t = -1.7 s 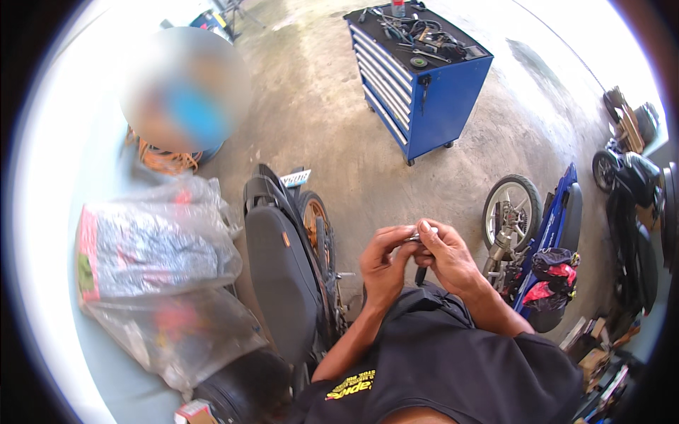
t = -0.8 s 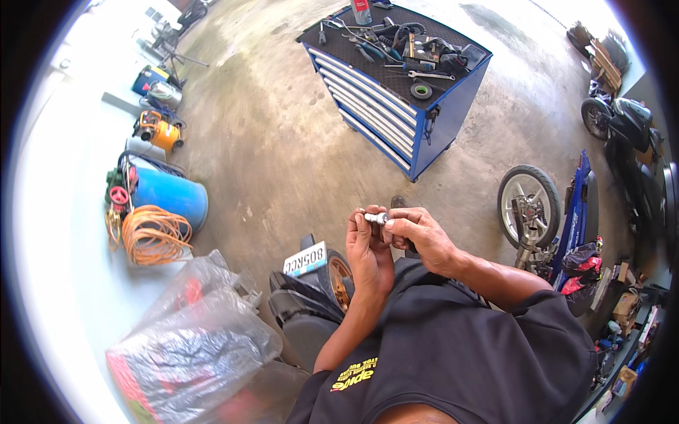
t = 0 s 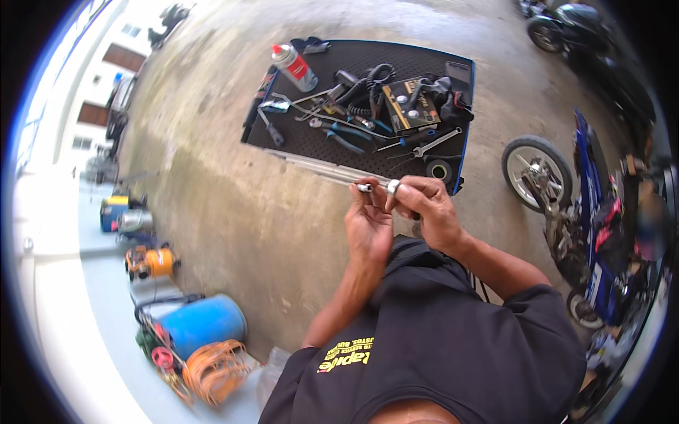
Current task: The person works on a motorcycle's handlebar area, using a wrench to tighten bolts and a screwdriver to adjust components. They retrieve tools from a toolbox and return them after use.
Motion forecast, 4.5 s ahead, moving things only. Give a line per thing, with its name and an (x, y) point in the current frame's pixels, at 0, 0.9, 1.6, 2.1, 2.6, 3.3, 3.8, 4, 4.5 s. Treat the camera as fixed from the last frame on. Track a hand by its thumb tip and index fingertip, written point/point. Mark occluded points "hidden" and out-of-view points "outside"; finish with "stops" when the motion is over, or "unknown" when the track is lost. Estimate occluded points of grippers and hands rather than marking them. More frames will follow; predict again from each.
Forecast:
small ratchet wrench: (401, 196) (422, 280) (393, 224) (394, 210) (385, 220) (419, 211) (397, 188) (399, 189) (419, 196)
small chrome socket: (364, 188) (293, 150) (274, 211) hidden hidden hidden hidden hidden (286, 226)
blue drawer of ratchets and sockets: (324, 164) (365, 159) (352, 192) (336, 203) (336, 227) stops
left hand: (346, 188)/(358, 181) (289, 142)/(293, 139) (268, 204)/(273, 202) (268, 214)/(271, 214) (288, 211)/(287, 210) (282, 221)/(283, 220) (282, 223)/(283, 221) (281, 222)/(282, 221) (284, 227)/(290, 226)
right hand: (402, 184)/(396, 204) (420, 283)/(429, 278) (398, 233)/(404, 226) (400, 221)/(403, 213) (391, 228)/(395, 221) (419, 203)/(426, 202) (396, 191)/(406, 189) (403, 191)/(409, 187) (429, 194)/(435, 193)

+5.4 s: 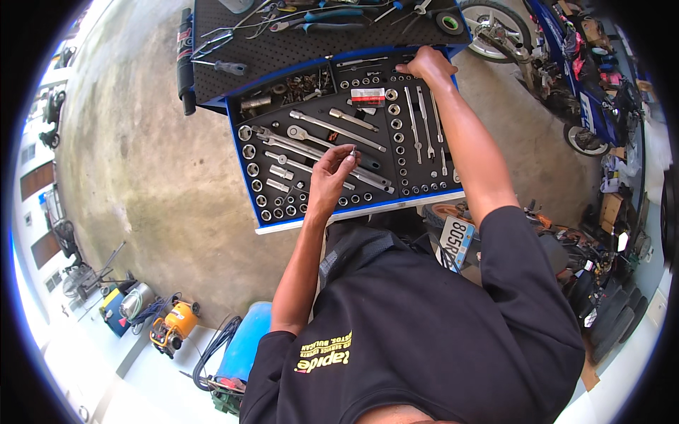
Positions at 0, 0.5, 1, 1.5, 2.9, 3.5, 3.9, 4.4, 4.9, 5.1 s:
small chrome socket: (352, 154) (360, 145) (389, 120) (393, 73) hidden hidden hidden hidden hidden hidden
small screwdriver bit: hidden hidden (396, 119) (450, 154) (422, 100) (421, 120) (421, 131) (421, 141) (405, 89) (402, 85)
blue drawer of ratchets and sockets: (353, 151) (353, 151) (353, 151) (353, 151) (357, 87) (332, 74) stops
blue drawer of bits and deep sockets: hidden hidden hidden hidden hidden (354, 96) (351, 117) (350, 144) stops
left hand: (353, 158)/(355, 149) (362, 149)/(360, 138) (388, 121)/(390, 113) (389, 71)/(387, 67) (293, 149)/(287, 143) (317, 171)/(318, 169) (316, 159)/(313, 163) (326, 190)/(329, 189) stops
right hand: (401, 68)/(421, 59) (414, 71)/(426, 69) (399, 112)/(400, 117) (452, 151)/(455, 158) (421, 102)/(425, 109) (386, 90)/(387, 92) (391, 124)/(391, 128) (420, 141)/(422, 147) (406, 90)/(407, 86) (405, 84)/(406, 83)

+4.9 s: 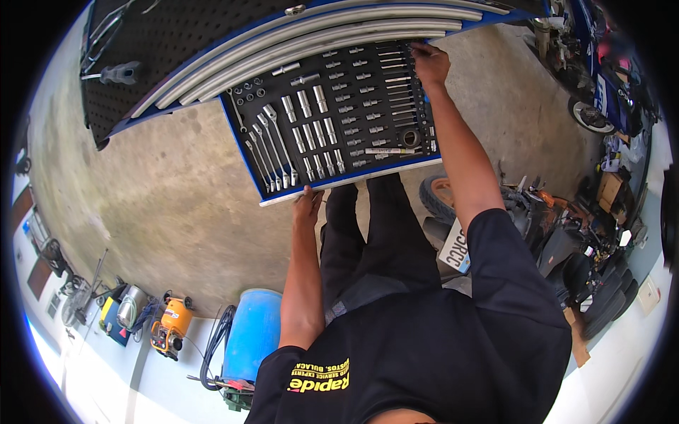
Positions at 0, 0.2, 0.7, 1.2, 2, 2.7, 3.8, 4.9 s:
blue drawer of bits and deep sockets: (334, 119) (332, 120) (337, 118) (336, 121) (342, 123) (316, 80) (266, 95) hidden
blue and grey cutting pliers: outside outside outside outside outside outside outside (202, 50)
left hand: (307, 184)/(311, 182) (307, 186)/(312, 185) (310, 187)/(315, 188) (310, 188)/(316, 189) (312, 187)/(318, 190) (199, 137)/(214, 131) outside outside

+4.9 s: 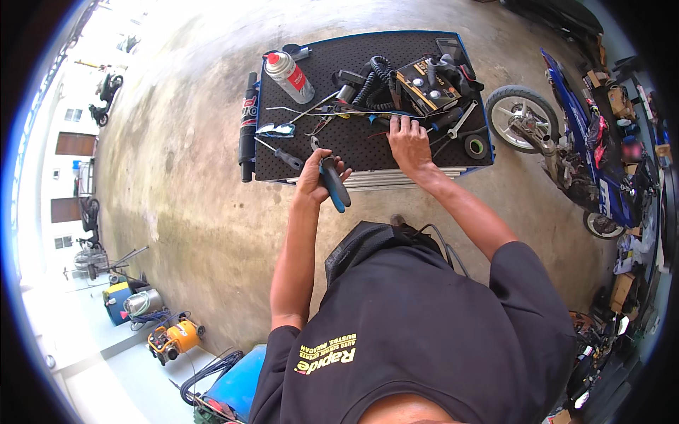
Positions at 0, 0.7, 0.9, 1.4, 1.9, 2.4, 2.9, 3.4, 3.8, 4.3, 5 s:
blue drawer of pliers and hex keys: hidden hidden hidden hidden hidden (358, 193) (388, 176) (378, 211) (378, 231) stops
blue and grey cutting pliers: (330, 176) (343, 157) (332, 149) (287, 163) (315, 178) (263, 265) (250, 317) (311, 262) (330, 258) (329, 253) (333, 261)
blue-handled combination pliers: (388, 120) (356, 134) (335, 134) (286, 151) (310, 165) (242, 264) (234, 315) (294, 271) (316, 267) (318, 257) (322, 256)
dark-handled needle-nose pliers: (446, 132) (446, 132) (446, 132) (438, 109) (341, 120) (260, 229) (245, 285) (320, 240) (347, 235) (360, 223) (359, 238)
left hand: (328, 150)/(332, 155) (329, 135)/(338, 131) (319, 128)/(325, 128) (260, 138)/(268, 141) (307, 157)/(322, 124) (246, 257)/(247, 239) (236, 314)/(240, 293) (306, 259)/(321, 240) (327, 251)/(342, 234) (325, 236)/(330, 236) (337, 253)/(330, 250)
right hand: (396, 130)/(397, 122) (386, 150)/(378, 136) (437, 144)/(426, 133) (438, 110)/(431, 97) (335, 85)/(335, 65) (341, 198)/(335, 200) (400, 186)/(397, 191) (385, 246)/(394, 252) (330, 253)/(339, 239) (355, 238)/(369, 226) (356, 255)/(371, 241)

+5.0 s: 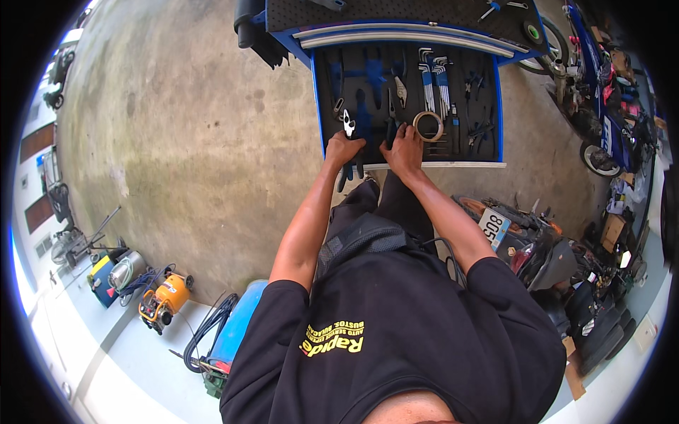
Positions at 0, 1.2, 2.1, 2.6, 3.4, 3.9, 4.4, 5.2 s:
blue and grey cutting pliers: (347, 157) (375, 159) (364, 158) (333, 168) (328, 166) (330, 165) (333, 163) (349, 143)
blue-handled combination pliers: (350, 139) (375, 142) (367, 143) (336, 156) (335, 155) (337, 154) (337, 152) (356, 130)
left hand: (362, 141)/(349, 140) (382, 147)/(368, 140) (381, 153)/(375, 144) (352, 155)/(349, 144) (349, 156)/(348, 150) (350, 154)/(349, 150) (351, 152)/(350, 149) (369, 124)/(359, 130)
right hand: (386, 141)/(406, 123) (387, 134)/(397, 116) (378, 123)/(393, 124) (392, 127)/(400, 126) (394, 120)/(409, 116) (387, 126)/(397, 124) (398, 137)/(409, 137) (355, 146)/(357, 140)

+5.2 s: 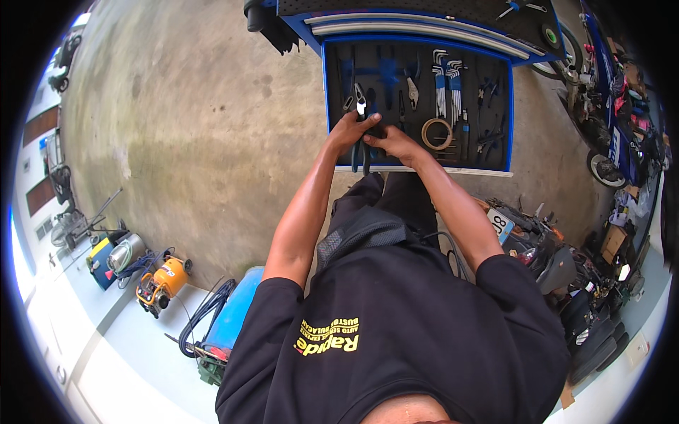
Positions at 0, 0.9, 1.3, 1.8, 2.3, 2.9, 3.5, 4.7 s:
blue and grey cutting pliers: (360, 132) (343, 135) (342, 134) (339, 133) (333, 134) (352, 124) (352, 124) (365, 135)
blue-handled combination pliers: (366, 120) (402, 96) (384, 114) (407, 85) (389, 74) (387, 78) stops
left hand: (380, 114)/(370, 120) (354, 124)/(348, 121) (357, 124)/(348, 121) (356, 123)/(353, 122) (356, 124)/(353, 123) (356, 114)/(350, 111) (72, 199)/(51, 162) (371, 134)/(350, 132)
right hand: (364, 135)/(367, 130) (413, 97)/(408, 106) (380, 127)/(387, 120) (430, 83)/(409, 74) (384, 56)/(395, 63) (389, 68)/(394, 68) (389, 65)/(396, 64) (388, 65)/(405, 76)

